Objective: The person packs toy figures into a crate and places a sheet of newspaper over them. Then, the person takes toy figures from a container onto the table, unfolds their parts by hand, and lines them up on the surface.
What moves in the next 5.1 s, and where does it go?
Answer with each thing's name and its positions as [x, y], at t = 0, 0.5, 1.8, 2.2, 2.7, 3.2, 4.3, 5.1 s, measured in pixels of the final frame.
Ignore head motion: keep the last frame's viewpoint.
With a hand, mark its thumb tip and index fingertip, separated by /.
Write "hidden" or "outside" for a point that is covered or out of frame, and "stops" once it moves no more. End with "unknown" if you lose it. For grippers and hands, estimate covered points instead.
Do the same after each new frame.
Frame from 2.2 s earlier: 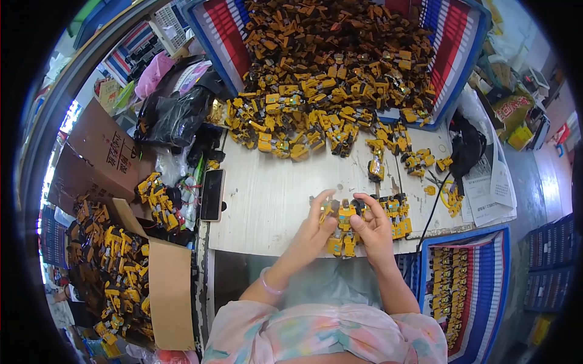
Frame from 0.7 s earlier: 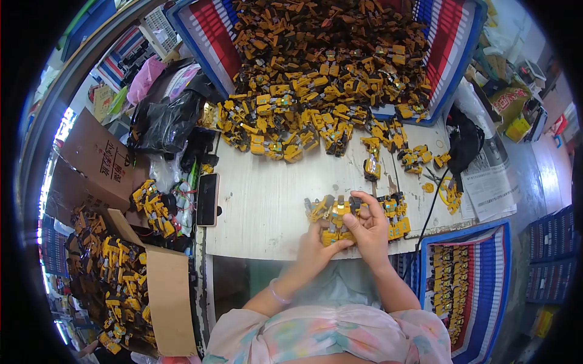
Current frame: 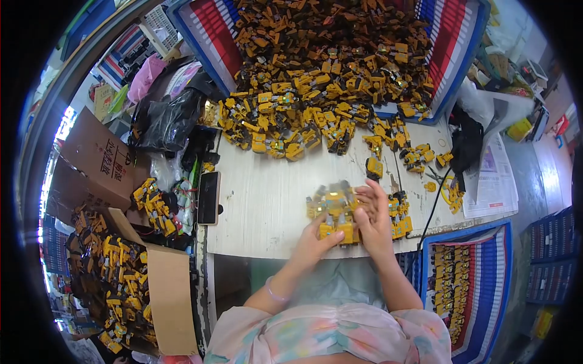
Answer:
yellow toy robot figure: [337, 215] [322, 205] [321, 210] stops
yellow toy robot figure: hidden hidden [368, 220] [343, 225] [335, 223] [343, 221] stops
yellow toy robot figure: [373, 158] [373, 158] [373, 158] [373, 158] [373, 158] [377, 155] [344, 228] [343, 221]
left hand: [342, 231]/[336, 210] [330, 222]/[329, 205] [346, 244]/[327, 213] [330, 231]/[316, 204] [323, 227]/[313, 206] [344, 236]/[325, 207] [333, 232]/[328, 202] [352, 234]/[340, 209]
right hand: [356, 209]/[371, 183] [331, 241]/[344, 207] [385, 211]/[394, 192] [350, 217]/[356, 198] [335, 217]/[344, 199] [368, 171]/[385, 142] [352, 224]/[354, 198] [352, 217]/[358, 193]

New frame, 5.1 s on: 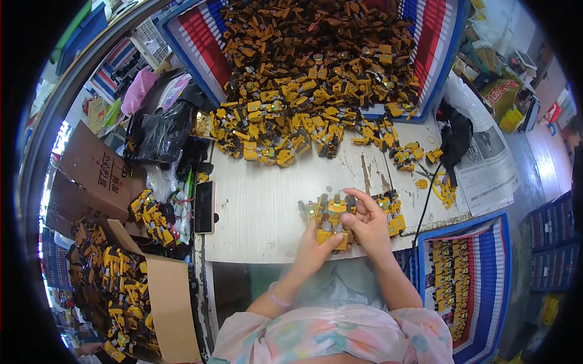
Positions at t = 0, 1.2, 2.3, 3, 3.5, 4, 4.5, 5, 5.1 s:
yellow toy robot figure: [311, 213] [311, 213] [311, 213] [311, 213] [311, 213] [311, 213] [311, 213] [283, 218] [286, 218]
yellow toy robot figure: [334, 222] [309, 218] stops
yellow toy robot figure: [406, 156] [406, 156] [346, 222] [338, 223] [338, 222] [337, 222] [336, 222] [330, 221] [335, 221]
left hand: [343, 234]/[331, 211] [344, 253]/[338, 224] [328, 219]/[326, 191] [328, 218]/[318, 193] [349, 243]/[333, 211] [347, 241]/[338, 218] [344, 238]/[335, 216] [290, 232]/[284, 221] [292, 232]/[283, 222]
right hand: [342, 217]/[347, 194] [410, 200]/[421, 184] [358, 207]/[357, 182] [343, 220]/[348, 197] [344, 218]/[350, 194] [343, 218]/[350, 194] [340, 216]/[348, 191] [334, 209]/[335, 188] [360, 189]/[363, 172]

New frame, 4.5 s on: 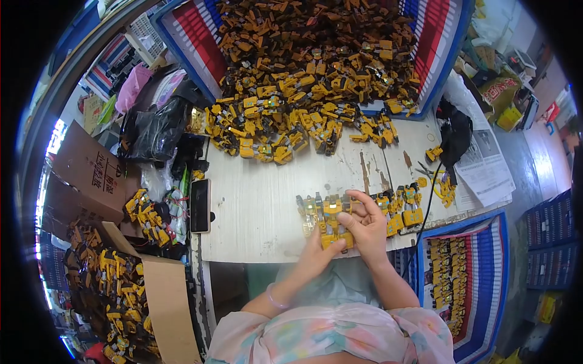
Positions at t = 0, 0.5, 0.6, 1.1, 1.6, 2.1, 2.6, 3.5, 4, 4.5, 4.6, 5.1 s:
yellow toy robot figure: [309, 212] [281, 217] stops
small yellow and black toy part: [435, 153] [435, 153] [435, 153] [433, 148] [420, 151] [415, 137] stops
yellow toy robot figure: [386, 130] [386, 130] [386, 130] [386, 130] [386, 130] [386, 130] [358, 176] [338, 213] [306, 194] [317, 200] [316, 200] [316, 194]
left hand: [344, 239]/[334, 216] [288, 231]/[282, 220] [290, 232]/[280, 221] [283, 232]/[259, 212] [326, 226]/[318, 203] [299, 237]/[294, 220] [332, 216]/[321, 186] [343, 227]/[336, 204] [313, 206]/[327, 195] [320, 211]/[332, 198] [322, 210]/[332, 197] [326, 210]/[324, 195]
right hand: [340, 216]/[348, 191] [334, 209]/[335, 187] [360, 188]/[363, 171] [434, 155]/[438, 139] [435, 154]/[432, 139] [404, 144]/[403, 127] [372, 168]/[372, 164] [345, 204]/[347, 181] [344, 221]/[356, 197] [330, 230]/[337, 203] [330, 231]/[338, 205] [326, 231]/[336, 208]

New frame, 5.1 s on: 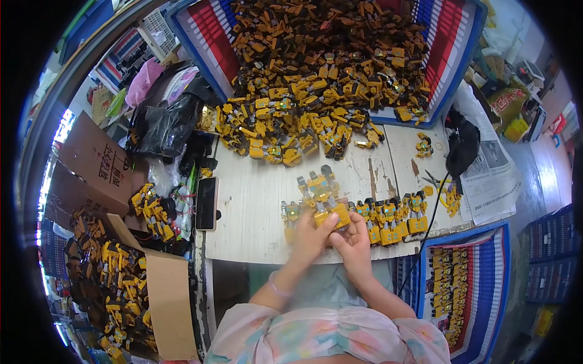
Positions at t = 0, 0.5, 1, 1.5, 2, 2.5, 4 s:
yellow toy robot figure: [324, 197] [326, 204] [325, 221] [336, 225] [336, 227] hidden hidden
yellow toy robot figure: [370, 137] [370, 137] [370, 137] [370, 137] [366, 139] [356, 215] [341, 225]
left hand: [334, 214]/[332, 199] [336, 226]/[331, 205] [314, 240]/[293, 208] [310, 239]/[306, 221] [303, 236]/[301, 221] [348, 219]/[343, 187] [347, 235]/[334, 210]
right hand: [332, 235]/[343, 213] [340, 237]/[349, 213] [334, 241]/[337, 227] [339, 201]/[340, 194] [376, 144]/[375, 133] [369, 211]/[366, 193] [348, 215]/[356, 188]

